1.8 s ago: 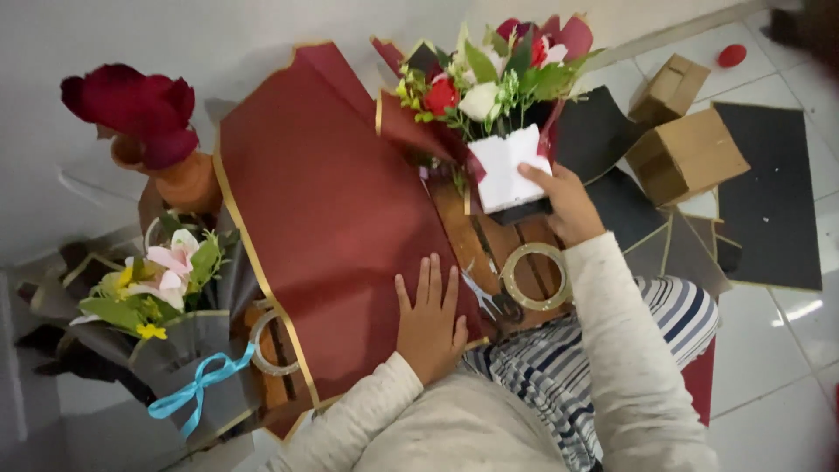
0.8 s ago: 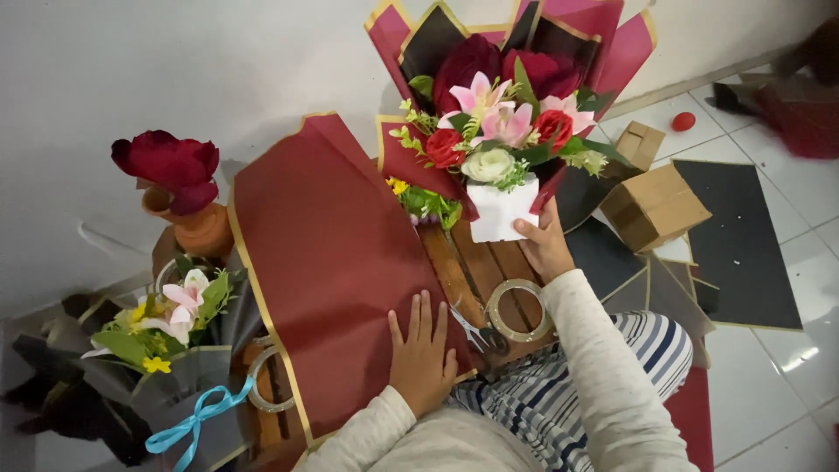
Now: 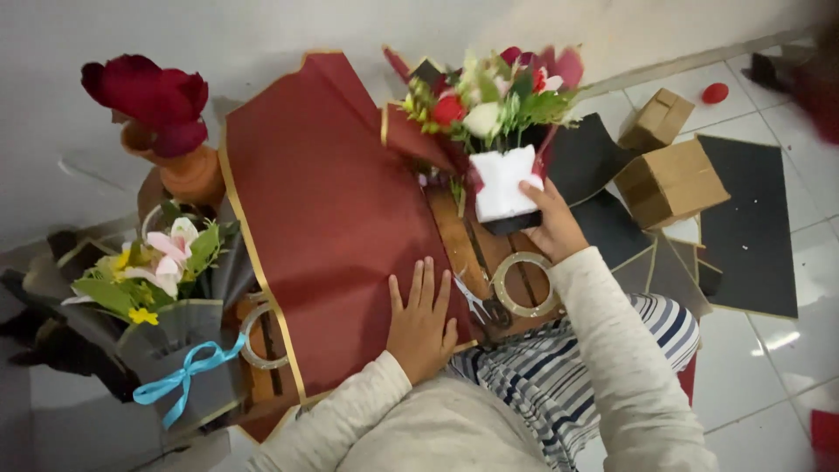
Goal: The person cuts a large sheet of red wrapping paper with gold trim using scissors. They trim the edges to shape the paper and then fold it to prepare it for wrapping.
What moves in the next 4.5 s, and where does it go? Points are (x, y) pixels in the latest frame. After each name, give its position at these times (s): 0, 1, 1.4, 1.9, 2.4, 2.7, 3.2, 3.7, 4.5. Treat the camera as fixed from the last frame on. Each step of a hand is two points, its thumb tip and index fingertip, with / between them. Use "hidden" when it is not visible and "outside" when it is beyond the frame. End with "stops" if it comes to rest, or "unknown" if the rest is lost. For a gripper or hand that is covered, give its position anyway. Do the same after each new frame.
small black-handled scissors: (477, 303) (468, 293) (467, 291) (467, 292) (463, 286) (467, 284) (460, 279) stops
right hand: (523, 182)/(529, 166) (477, 319)/(480, 308) (484, 320)/(482, 301) (472, 315)/(476, 299) (460, 309)/(475, 282) (465, 307)/(481, 281) (457, 299)/(471, 272) (458, 299)/(472, 269) (463, 297)/(473, 265)

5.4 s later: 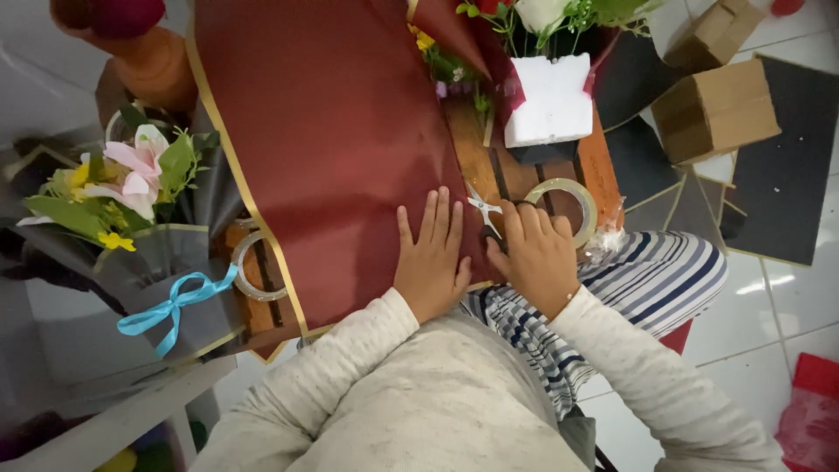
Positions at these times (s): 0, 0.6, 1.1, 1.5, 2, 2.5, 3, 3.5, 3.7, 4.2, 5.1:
small black-handled scissors: (486, 211) (481, 209) (485, 218) (481, 217) (480, 214) (480, 211) (479, 207) (481, 207) (482, 208) (491, 210) (545, 209)
right hand: (489, 234)/(504, 198) (483, 232)/(500, 196) (487, 241)/(501, 211) (485, 238)/(497, 209) (482, 236)/(494, 205) (482, 232)/(494, 203) (481, 229)/(493, 200) (482, 228)/(494, 196) (483, 227)/(493, 195) (491, 236)/(508, 201) (470, 229)/(486, 223)

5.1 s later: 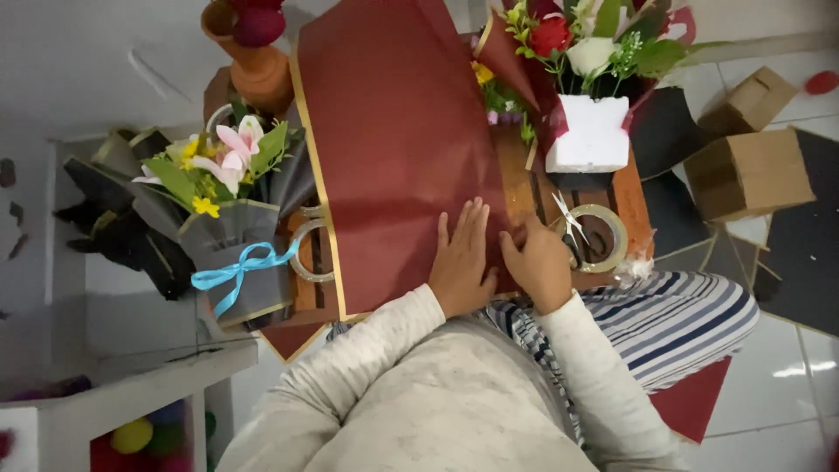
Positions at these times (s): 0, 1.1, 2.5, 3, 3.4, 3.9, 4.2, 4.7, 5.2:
small black-handled scissors: (574, 227) (574, 227) (574, 227) (574, 227) (566, 219) (573, 215) (559, 282) (540, 282) (540, 280)
large red wrapping paper with gold trim: (400, 155) (416, 166) (408, 169) (408, 176) (404, 173) stops
left hand: (490, 273)/(484, 206) (485, 220)/(488, 170) (441, 199)/(428, 154) (481, 220)/(461, 189) (480, 220)/(469, 198) (472, 216)/(474, 209) stops
right hand: (501, 236)/(516, 233) (504, 260)/(507, 260) (504, 264)/(512, 263) (506, 265)/(512, 267) (568, 245)/(577, 233) (572, 245)/(589, 241) (558, 314)/(586, 272) (538, 313)/(563, 268) (534, 308)/(559, 262)

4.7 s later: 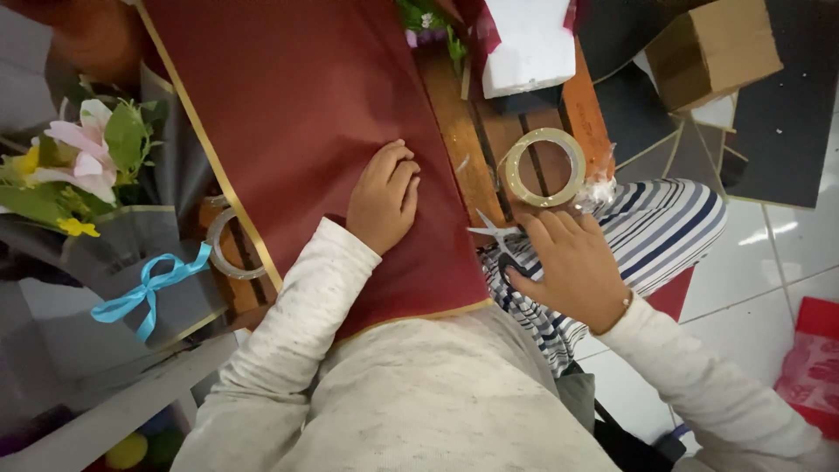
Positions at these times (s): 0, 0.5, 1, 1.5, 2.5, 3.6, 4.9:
small black-handled scissors: (502, 236) (501, 234) (483, 212) (479, 209) (475, 205) (477, 210) (476, 202)
left hand: (415, 176)/(417, 171) (414, 174)/(416, 170) (415, 176)/(417, 170) (427, 184)/(416, 172) (444, 199)/(416, 170) stops
right hand: (504, 272)/(523, 217) (499, 266)/(518, 211) (482, 241)/(502, 190) (479, 243)/(499, 191) (469, 238)/(496, 193) (477, 236)/(495, 202) (475, 229)/(495, 191)

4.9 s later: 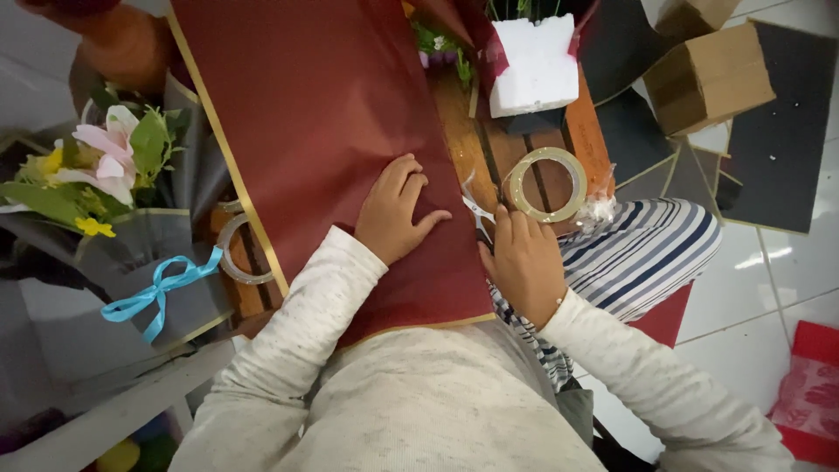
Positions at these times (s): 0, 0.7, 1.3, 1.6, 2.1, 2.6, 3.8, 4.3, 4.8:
small black-handled scissors: (480, 216) (477, 211) (476, 211) (478, 213) (475, 207) (472, 205) (474, 206) (471, 201) (469, 197)
right hand: (478, 242)/(499, 206) (477, 238)/(496, 201) (475, 235)/(494, 203) (479, 238)/(496, 207) (473, 237)/(495, 199) (473, 234)/(492, 197) (468, 233)/(491, 199) (466, 230)/(489, 195) (465, 225)/(488, 191)

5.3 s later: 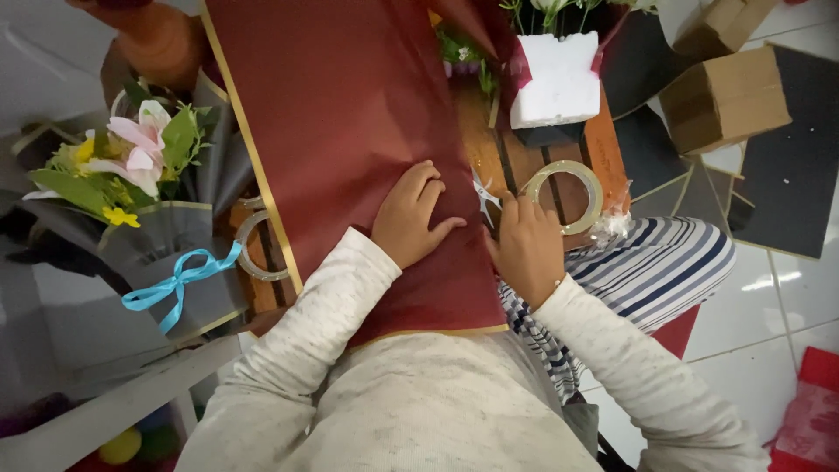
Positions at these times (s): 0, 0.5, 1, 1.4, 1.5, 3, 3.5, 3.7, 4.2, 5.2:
left hand: (464, 222)/(442, 190) (462, 221)/(441, 190) (462, 221)/(441, 190) (458, 209)/(448, 183) (445, 203)/(451, 181) (459, 184)/(448, 184) (463, 184)/(464, 155) stops

